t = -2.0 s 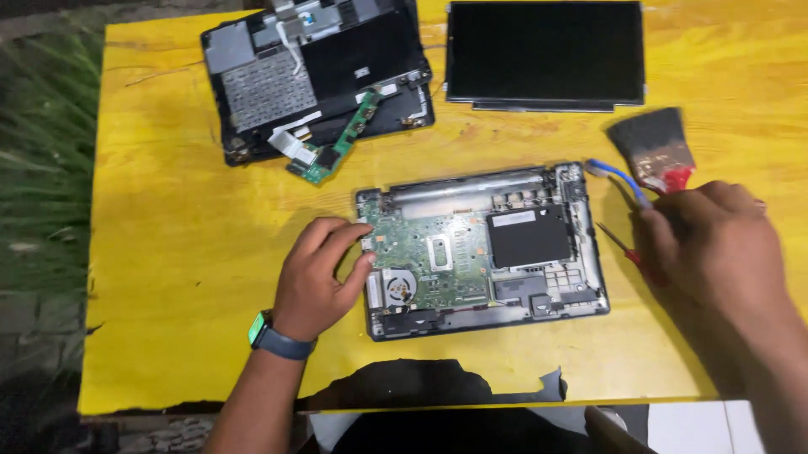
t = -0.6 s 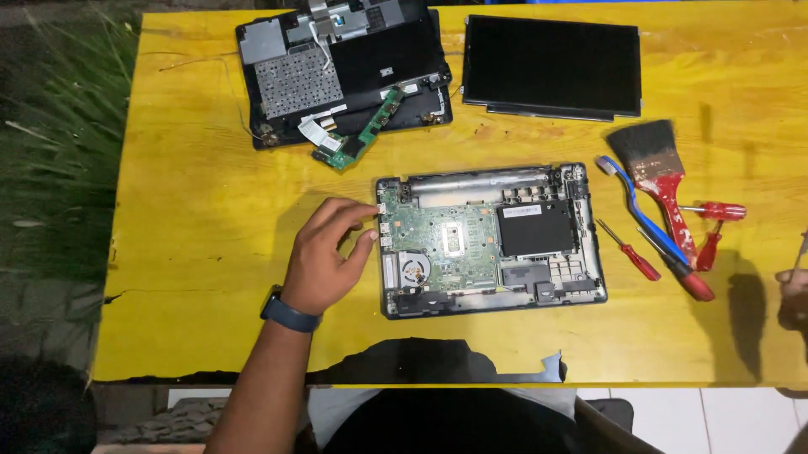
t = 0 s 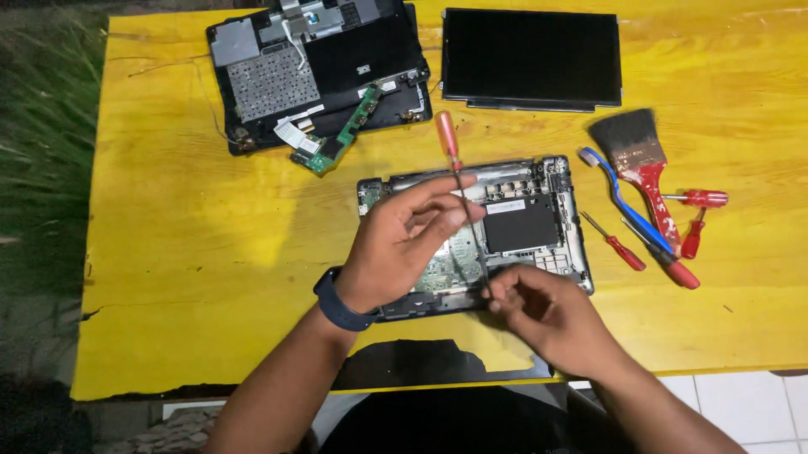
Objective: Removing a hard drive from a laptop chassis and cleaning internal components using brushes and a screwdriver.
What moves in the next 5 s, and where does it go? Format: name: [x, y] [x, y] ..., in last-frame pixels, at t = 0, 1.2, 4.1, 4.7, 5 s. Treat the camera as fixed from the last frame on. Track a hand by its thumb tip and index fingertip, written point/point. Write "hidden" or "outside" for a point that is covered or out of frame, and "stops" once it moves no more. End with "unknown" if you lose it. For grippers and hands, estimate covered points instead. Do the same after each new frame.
long screwdriver with red handle: [463, 199] [623, 104] [653, 102] [710, 104] [726, 106]
left hand: [463, 215]/[475, 181] [604, 144]/[605, 127] [477, 190]/[518, 178] [520, 255]/[522, 213] [502, 224]/[524, 209]
right hand: [498, 313]/[493, 304] [638, 119]/[638, 53] [609, 140]/[662, 97] [756, 77]/[735, 55] [801, 77]/[755, 45]

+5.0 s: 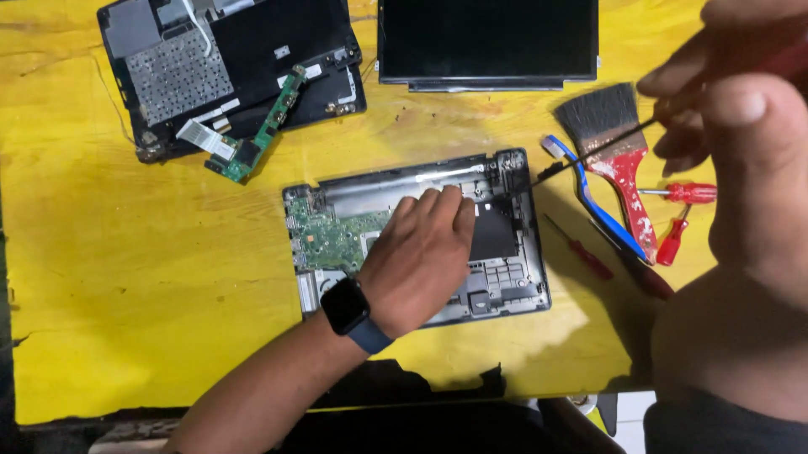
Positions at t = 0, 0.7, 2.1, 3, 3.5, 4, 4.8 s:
laptop hard drive with black cover and blue circuit board: [490, 232] [490, 232] [483, 231] [483, 242] [486, 260] [374, 179] [338, 170]
long screwdriver with red handle: [663, 116] [688, 113] [706, 101] [727, 100] [731, 98] [748, 63] [518, 210]
left hand: [434, 236]/[461, 216] [463, 264]/[467, 214] [468, 270]/[463, 216] [472, 240]/[483, 219] [461, 258]/[495, 247] [353, 201]/[347, 169] [309, 192]/[299, 160]
right hand: [752, 88]/[712, 21] outside/[684, 77] outside/[692, 70] outside/[721, 64] outside/[731, 62] [802, 69]/[767, 70] [593, 240]/[581, 241]

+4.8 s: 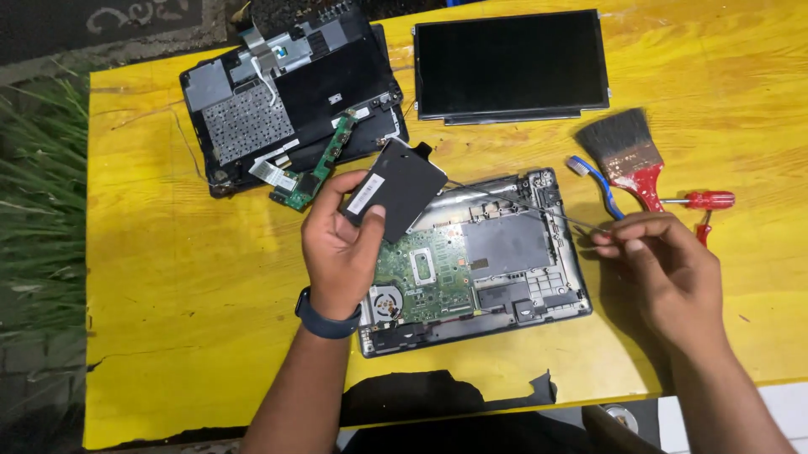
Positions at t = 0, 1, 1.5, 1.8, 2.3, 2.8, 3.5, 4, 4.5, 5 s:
laptop hard drive with black cover and blue circuit board: [395, 189] [437, 201] [460, 208] [466, 212] [484, 222] [465, 217] [466, 218] [468, 219] [471, 222] [477, 219]
long screwdriver with red handle: [555, 217] [538, 198] stops
left hand: [377, 207]/[369, 179] [419, 224]/[419, 195] [416, 240]/[443, 216] [413, 233]/[443, 209] [422, 248]/[457, 228] [436, 238]/[455, 201] [440, 246]/[451, 201] [438, 250]/[450, 197] [437, 250]/[445, 204] [431, 247]/[460, 201]
right hand: [629, 239]/[618, 240] [538, 238]/[553, 195] [491, 288]/[491, 273] [473, 294]/[470, 292] [489, 313]/[469, 284] [479, 297]/[466, 284] [475, 301]/[474, 296] [477, 304]/[472, 297] [481, 303]/[469, 289] [481, 270]/[509, 250]

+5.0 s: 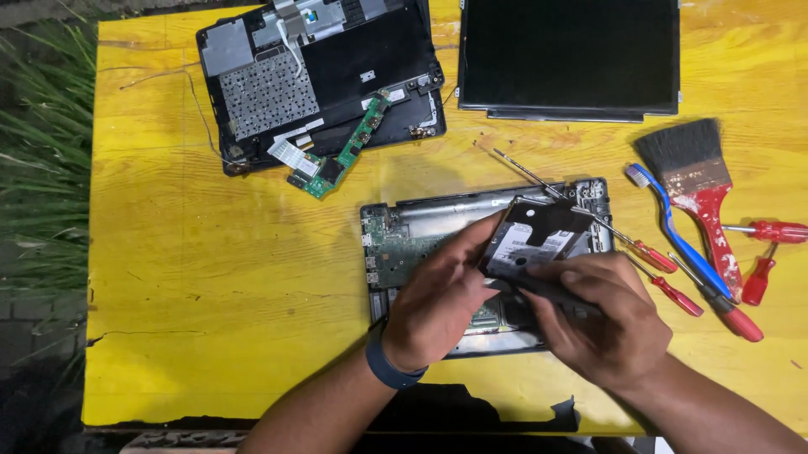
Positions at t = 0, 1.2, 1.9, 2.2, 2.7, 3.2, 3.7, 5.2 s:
laptop hard drive with black cover and blue circuit board: [533, 242] [526, 269] [531, 278] [517, 271] [523, 290] [495, 258] [511, 230] [522, 222]
left hand: [480, 272]/[514, 217] [514, 274]/[500, 243] [518, 286]/[518, 260] [513, 273]/[508, 255] [522, 282]/[530, 267] [475, 249]/[480, 239] [489, 249]/[494, 223] [501, 264]/[505, 252]
right hand: [527, 296]/[567, 282] [522, 291]/[537, 271] [546, 291]/[554, 269] [529, 276]/[536, 263] [542, 293]/[545, 284] [515, 280]/[525, 283] [537, 257]/[531, 249] [557, 241]/[549, 238]

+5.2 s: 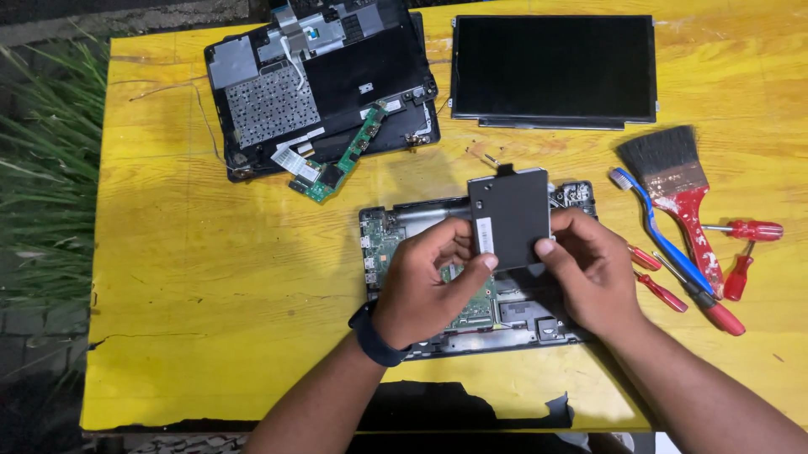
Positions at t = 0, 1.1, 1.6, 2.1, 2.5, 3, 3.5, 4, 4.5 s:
laptop hard drive with black cover and blue circuit board: [510, 221] [494, 243] [489, 235] [506, 246] [509, 248] [508, 253] [503, 254] [482, 259] [474, 268]
left hand: [490, 258]/[494, 248] [495, 263]/[475, 182] [460, 244]/[446, 209] [465, 258]/[458, 224] [465, 262]/[461, 222] [460, 264]/[459, 227] [458, 268]/[459, 227] [462, 273]/[491, 245] [432, 249]/[505, 210]
right hand: [544, 239]/[536, 237] [516, 261]/[519, 239] [548, 245]/[529, 234] [566, 251]/[547, 239] [571, 255]/[549, 244] [571, 263]/[550, 251] [557, 263]/[535, 267] [502, 300]/[487, 311] [534, 302]/[540, 270]

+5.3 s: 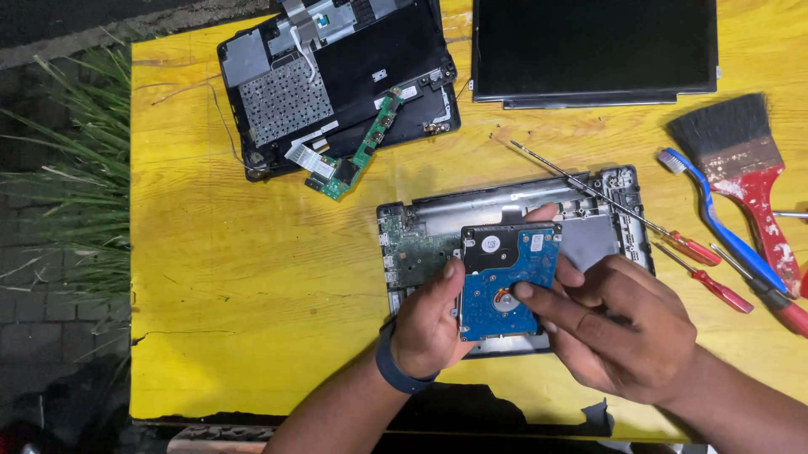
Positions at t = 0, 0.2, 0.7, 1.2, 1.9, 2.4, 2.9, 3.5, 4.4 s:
laptop hard drive with black cover and blue circuit board: [508, 280] [502, 275] [470, 252] [434, 227] [449, 232] [459, 229] [460, 227] [459, 228] [459, 218]
blue toothbrush: [715, 222] [715, 222] [715, 222] [698, 182] [553, 268] [581, 247] [576, 245] [548, 299] [566, 240]
left hand: [459, 261]/[537, 234] [455, 252]/[532, 206] [423, 231]/[479, 176] [383, 216]/[424, 156] [427, 278]/[455, 168] [433, 274]/[462, 167] [431, 266]/[467, 167] [428, 271]/[464, 169] [433, 256]/[463, 161]
right hand: [551, 325]/[529, 290] [546, 318]/[531, 286] [538, 353]/[542, 330] [682, 200]/[715, 200] [548, 286]/[542, 267] [566, 262]/[567, 241] [572, 263]/[566, 245] [549, 320]/[532, 303] [569, 256]/[543, 222]

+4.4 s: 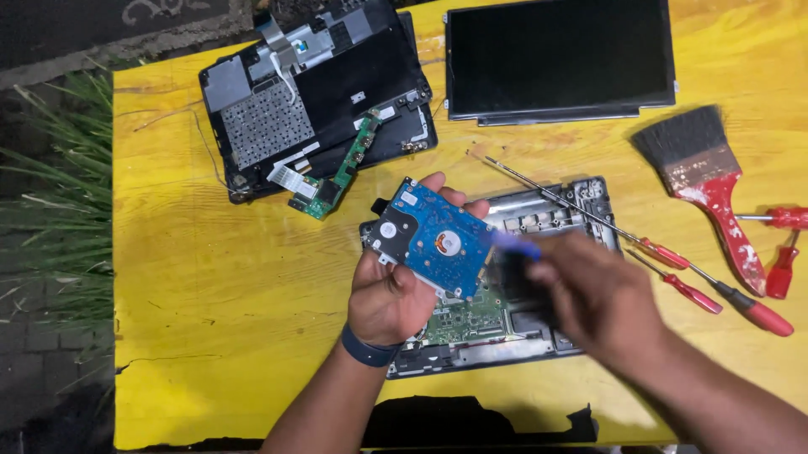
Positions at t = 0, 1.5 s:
blue toothbrush: [537, 253] [525, 298]
right hand: [541, 269]/[515, 237] [528, 317]/[522, 282]

